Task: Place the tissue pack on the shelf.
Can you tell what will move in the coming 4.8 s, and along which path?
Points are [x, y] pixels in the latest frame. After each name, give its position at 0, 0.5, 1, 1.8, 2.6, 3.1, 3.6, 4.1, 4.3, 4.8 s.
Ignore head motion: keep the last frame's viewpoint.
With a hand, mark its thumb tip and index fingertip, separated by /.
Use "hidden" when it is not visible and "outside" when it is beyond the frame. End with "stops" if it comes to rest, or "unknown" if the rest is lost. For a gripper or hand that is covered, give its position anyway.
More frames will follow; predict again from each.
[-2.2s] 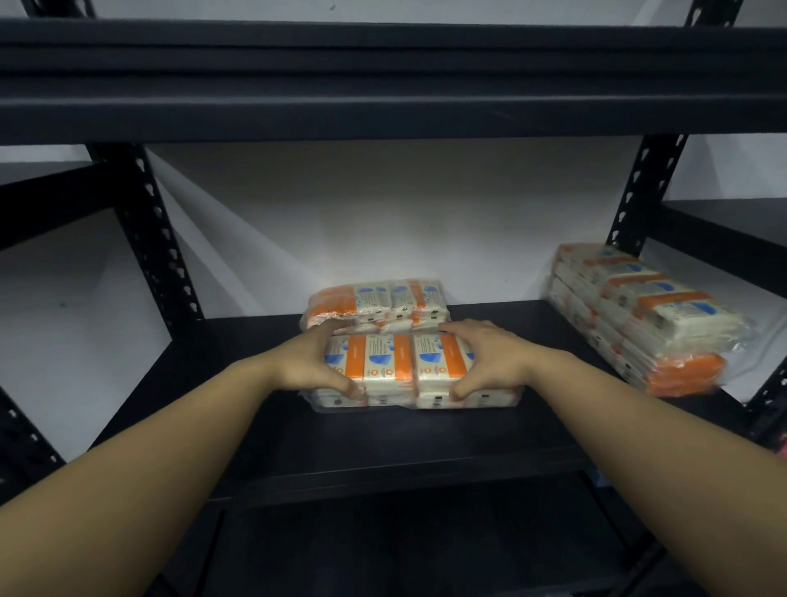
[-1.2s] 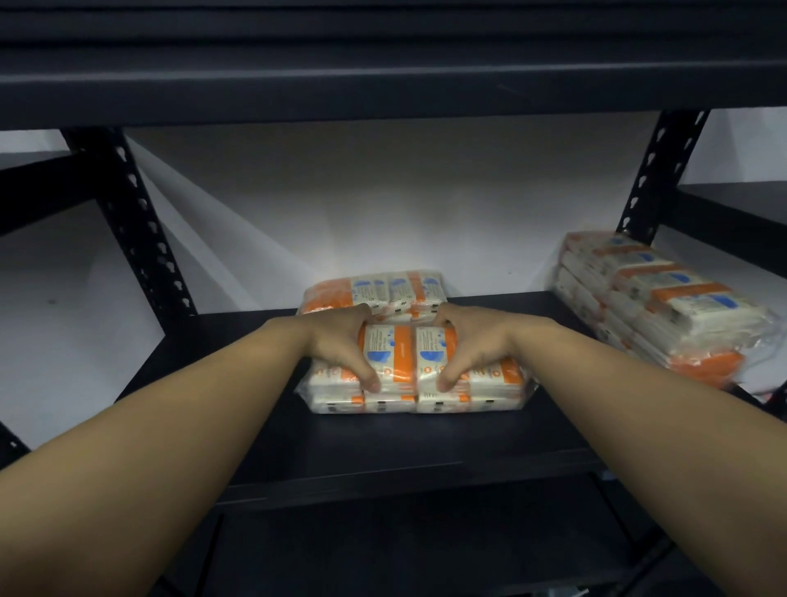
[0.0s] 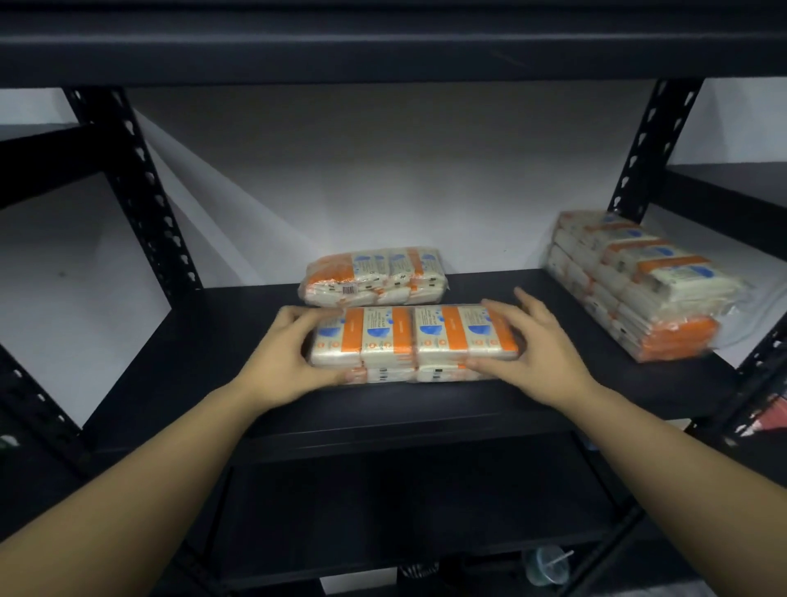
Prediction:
long orange and white tissue pack: [412, 343] [459, 303] [648, 207] [653, 224] [666, 226] stops
short orange and white tissue pack: [374, 277] [374, 277] [374, 277] [374, 277] [391, 272] [464, 300] [491, 323] [522, 297] [584, 240] [682, 166]
left hand: [352, 376]/[342, 314] [385, 309]/[359, 276] [561, 195]/[550, 180] [579, 196]/[565, 192] [400, 271]/[378, 260] [457, 319]/[441, 279] [439, 334]/[414, 292] [466, 302]/[442, 262] [517, 239]/[493, 215] [622, 161]/[586, 164]
right hand: [471, 364]/[482, 306] [542, 328]/[554, 304] [716, 249]/[741, 235] [685, 266]/[712, 235] [576, 306]/[588, 296] [546, 337]/[559, 300] [538, 382]/[550, 308] [561, 351]/[583, 295] [611, 278]/[655, 234] [703, 201]/[768, 155]

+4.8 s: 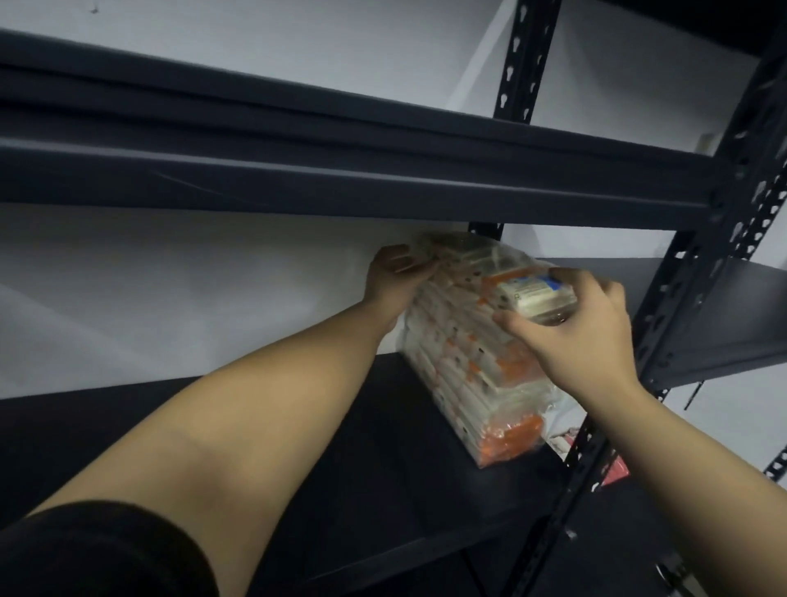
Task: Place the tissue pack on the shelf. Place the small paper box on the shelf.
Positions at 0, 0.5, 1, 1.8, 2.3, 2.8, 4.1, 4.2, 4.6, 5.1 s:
short orange and white tissue pack: [489, 273] [497, 275] [505, 278] [499, 287] stops
left hand: [445, 262]/[421, 258] [451, 260]/[442, 258] [435, 283]/[425, 277] [282, 553]/[278, 486] outside outside outside outside outside outside
right hand: [504, 314]/[549, 272] [507, 306]/[550, 282] [511, 342]/[558, 290] [356, 567]/[390, 483] outside outside outside outside outside outside

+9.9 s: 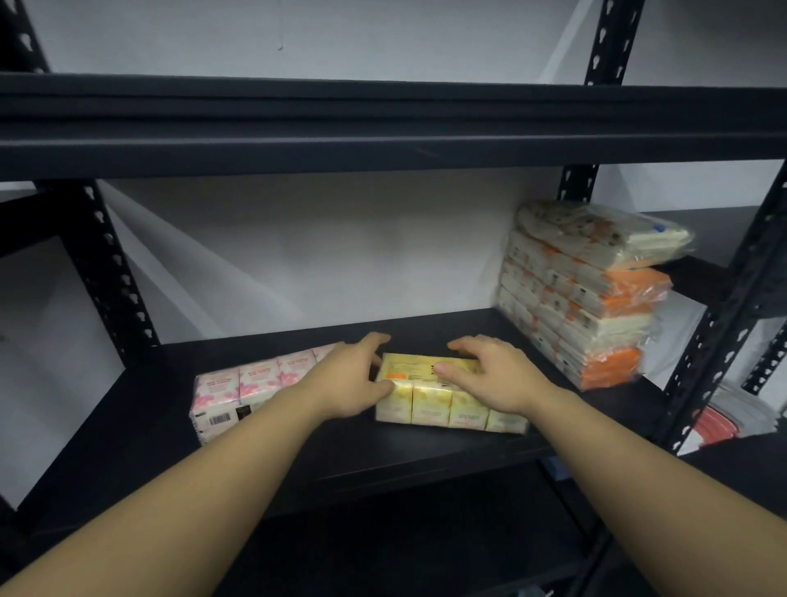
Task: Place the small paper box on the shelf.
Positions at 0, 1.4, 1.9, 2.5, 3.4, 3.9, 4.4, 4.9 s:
pink pocket tissue multipack: [271, 389] [271, 389] [277, 386] [272, 384] [273, 387] [272, 394] [278, 437] [273, 422]
yellow pocket tissue multipack: [451, 394] [458, 377] [442, 378] [412, 320] stops
left hand: [395, 384]/[391, 334] [423, 401]/[411, 351] [350, 377]/[322, 338] [335, 380]/[304, 354] [335, 382]/[302, 354] [328, 378]/[305, 360] [304, 455]/[306, 392] [310, 395]/[271, 353]
right hand: [436, 366]/[448, 344] [478, 385]/[510, 360] [433, 400]/[440, 346] [407, 342]/[412, 300] [384, 388]/[398, 367] [387, 383]/[398, 376] [385, 386]/[401, 388] [386, 391]/[401, 386]

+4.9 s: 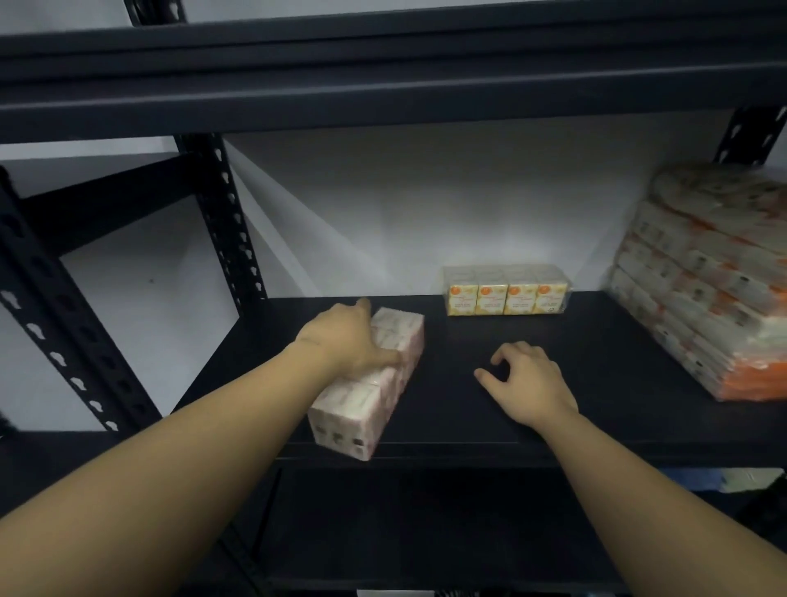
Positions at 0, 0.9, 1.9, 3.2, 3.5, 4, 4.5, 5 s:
pink pocket tissue multipack: [368, 382] [393, 370] [386, 344] [400, 300] stops
left hand: [404, 361]/[367, 315] [423, 366]/[389, 335] [398, 356]/[396, 311] [406, 357]/[398, 336] [406, 401]/[394, 367] [430, 574]/[403, 499] outside outside
right hand: [478, 367]/[492, 364] [478, 367]/[492, 364] [472, 365]/[483, 341] [467, 364]/[482, 340] [472, 385]/[487, 356] [520, 554]/[521, 490] outside outside

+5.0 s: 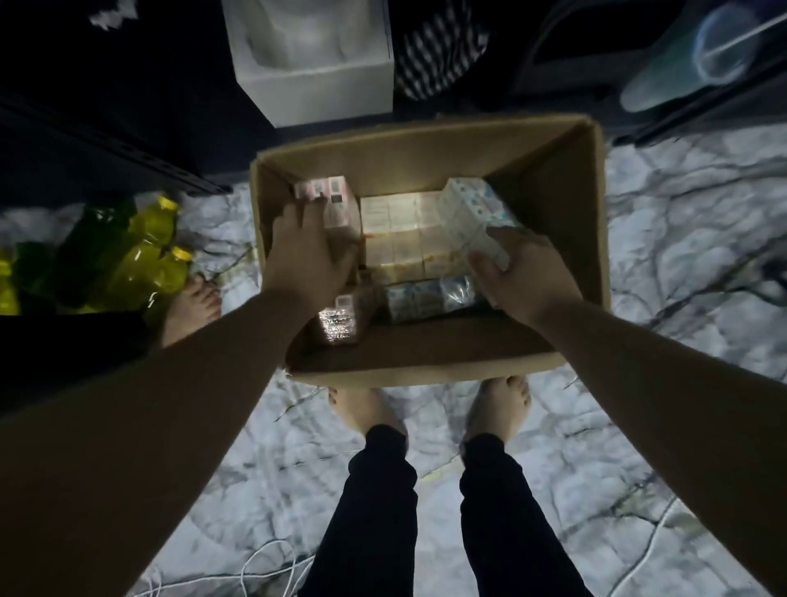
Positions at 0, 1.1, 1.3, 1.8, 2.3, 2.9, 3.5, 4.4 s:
pink pocket tissue multipack: [327, 207] [343, 230] [322, 210] hidden hidden hidden hidden hidden
yellow pocket tissue multipack: [416, 252] [413, 244] [436, 231] hidden hidden hidden hidden hidden
blue pocket tissue multipack: [482, 228] [505, 260] [505, 260] [505, 260] [505, 260] hidden hidden hidden
left hand: [350, 248]/[321, 205] [363, 260]/[334, 212] [376, 252]/[318, 177] unknown
right hand: [470, 250]/[487, 234] [422, 257]/[438, 248] [436, 233]/[476, 250] unknown

